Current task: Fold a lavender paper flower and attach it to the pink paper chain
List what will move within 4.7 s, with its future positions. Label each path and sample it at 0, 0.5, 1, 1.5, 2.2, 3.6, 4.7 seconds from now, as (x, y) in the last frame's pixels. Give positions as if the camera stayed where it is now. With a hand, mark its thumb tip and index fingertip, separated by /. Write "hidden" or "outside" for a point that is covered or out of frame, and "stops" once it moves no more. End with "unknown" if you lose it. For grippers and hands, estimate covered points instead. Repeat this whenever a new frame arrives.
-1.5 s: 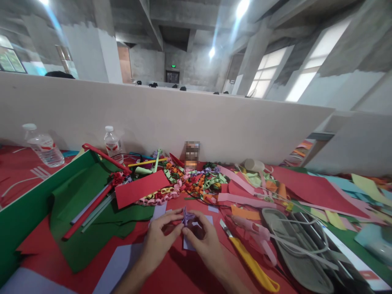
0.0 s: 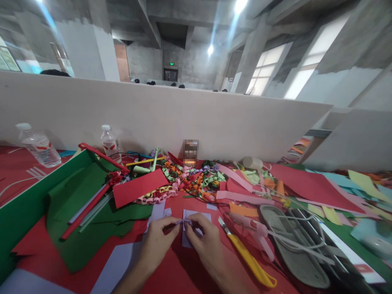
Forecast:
left hand: (178, 225)/(185, 221) (180, 222)/(182, 221) (181, 221)/(177, 218) (181, 222)/(182, 225) (180, 216)/(179, 214) (182, 220)/(182, 222) (182, 220)/(183, 223)
right hand: (187, 223)/(185, 225) (184, 221)/(182, 223) (186, 220)/(185, 222) (182, 223)/(184, 232) (187, 218)/(187, 216) (186, 232)/(177, 223) (183, 222)/(183, 235)

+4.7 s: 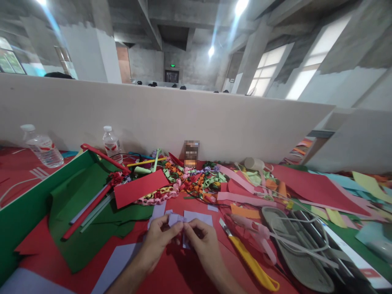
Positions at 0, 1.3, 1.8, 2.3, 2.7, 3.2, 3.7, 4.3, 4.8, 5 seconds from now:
left hand: (183, 221)/(183, 224) (181, 218)/(186, 226) (185, 223)/(185, 226) (184, 224)/(183, 225) (187, 226)/(184, 233) (183, 221)/(185, 227) (182, 221)/(179, 237) (184, 222)/(184, 226) stops
right hand: (183, 223)/(183, 236) (190, 227)/(183, 216) (183, 223)/(188, 231) (184, 225)/(184, 220) (188, 223)/(184, 224) (191, 227)/(181, 219) (185, 220)/(187, 231) (185, 220)/(185, 231) (184, 222)/(183, 231) (182, 223)/(182, 229)

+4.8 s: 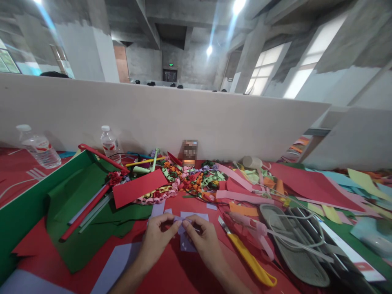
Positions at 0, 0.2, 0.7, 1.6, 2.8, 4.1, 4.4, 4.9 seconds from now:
folded lavender paper flower: (181, 223) (180, 223) (181, 225) (179, 224) (180, 220) (179, 219) (175, 215) (176, 215)
left hand: (182, 221)/(183, 225) (180, 222)/(183, 224) (180, 219)/(177, 229) (180, 218)/(178, 225) (183, 219)/(178, 219) (185, 223)/(186, 218) (180, 218)/(178, 211) (183, 220)/(181, 216)
right hand: (183, 221)/(182, 229) (181, 222)/(181, 228) (184, 220)/(182, 227) (182, 220)/(183, 230) (187, 220)/(185, 223) (184, 220)/(187, 217) (182, 221)/(182, 225) (181, 222)/(181, 234)

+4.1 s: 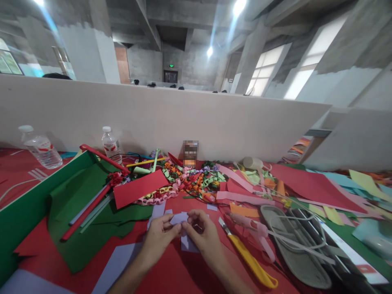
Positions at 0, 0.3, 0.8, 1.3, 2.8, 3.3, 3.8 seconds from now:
folded lavender paper flower: (179, 220) (175, 216) (177, 216) (182, 223) (180, 228) (181, 233) (180, 233)
left hand: (186, 224)/(186, 219) (181, 219)/(179, 212) (184, 221)/(181, 217) (184, 225)/(181, 227) (184, 223)/(183, 225) (185, 231)/(180, 217) unknown
right hand: (184, 221)/(187, 217) (182, 222)/(183, 226) (182, 223)/(182, 235) (187, 221)/(184, 219) (183, 224)/(182, 228) (183, 225)/(180, 222) (185, 227)/(179, 228)

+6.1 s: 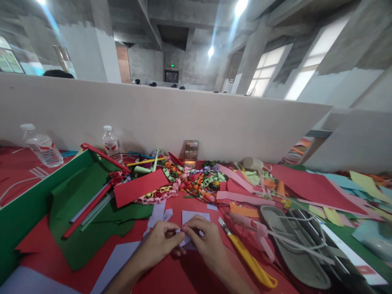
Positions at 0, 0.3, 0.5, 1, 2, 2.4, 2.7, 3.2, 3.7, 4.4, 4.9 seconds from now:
folded lavender paper flower: (183, 235) (181, 233) (179, 229) (183, 224) (183, 225) (183, 225) (182, 223) (182, 222) (181, 221) (180, 227) (182, 229)
left hand: (187, 232)/(188, 240) (187, 229)/(186, 241) (186, 226)/(187, 236) (182, 218)/(187, 228) (181, 221)/(183, 225) (181, 223)/(185, 229) (179, 219)/(182, 221) (183, 224)/(184, 220) (178, 218)/(174, 214) (181, 226)/(178, 218) (180, 225)/(181, 219)
right hand: (184, 225)/(181, 234) (183, 225)/(180, 230) (186, 230)/(177, 223) (191, 226)/(182, 216) (186, 222)/(184, 225) (186, 223)/(183, 227) (193, 217)/(186, 213) (185, 220)/(182, 227) (186, 221)/(185, 223) (182, 227)/(180, 227) (189, 226)/(185, 232)

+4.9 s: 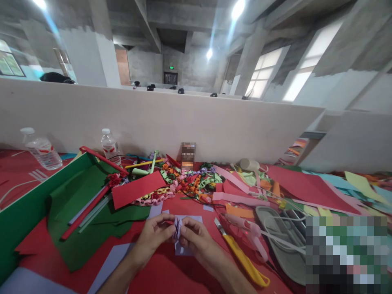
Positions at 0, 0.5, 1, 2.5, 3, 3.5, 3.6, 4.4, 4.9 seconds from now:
folded lavender paper flower: (178, 229) (174, 228) (177, 225) (176, 227) (178, 224) (180, 226) (180, 226) (177, 222) (177, 220)
left hand: (176, 226)/(177, 219) (174, 230)/(178, 220) (175, 224)/(174, 213) (170, 225)/(170, 225) (170, 226)/(175, 227) (175, 224)/(178, 227) (175, 224)/(178, 227) (174, 222)/(174, 223) (174, 222)/(174, 218)
right hand: (183, 227)/(181, 232) (176, 229)/(178, 234) (183, 220)/(179, 219) (182, 230)/(177, 227) (184, 222)/(183, 224) (183, 222)/(181, 223) (182, 223)/(181, 224) (182, 223)/(178, 220) (182, 222)/(182, 223)

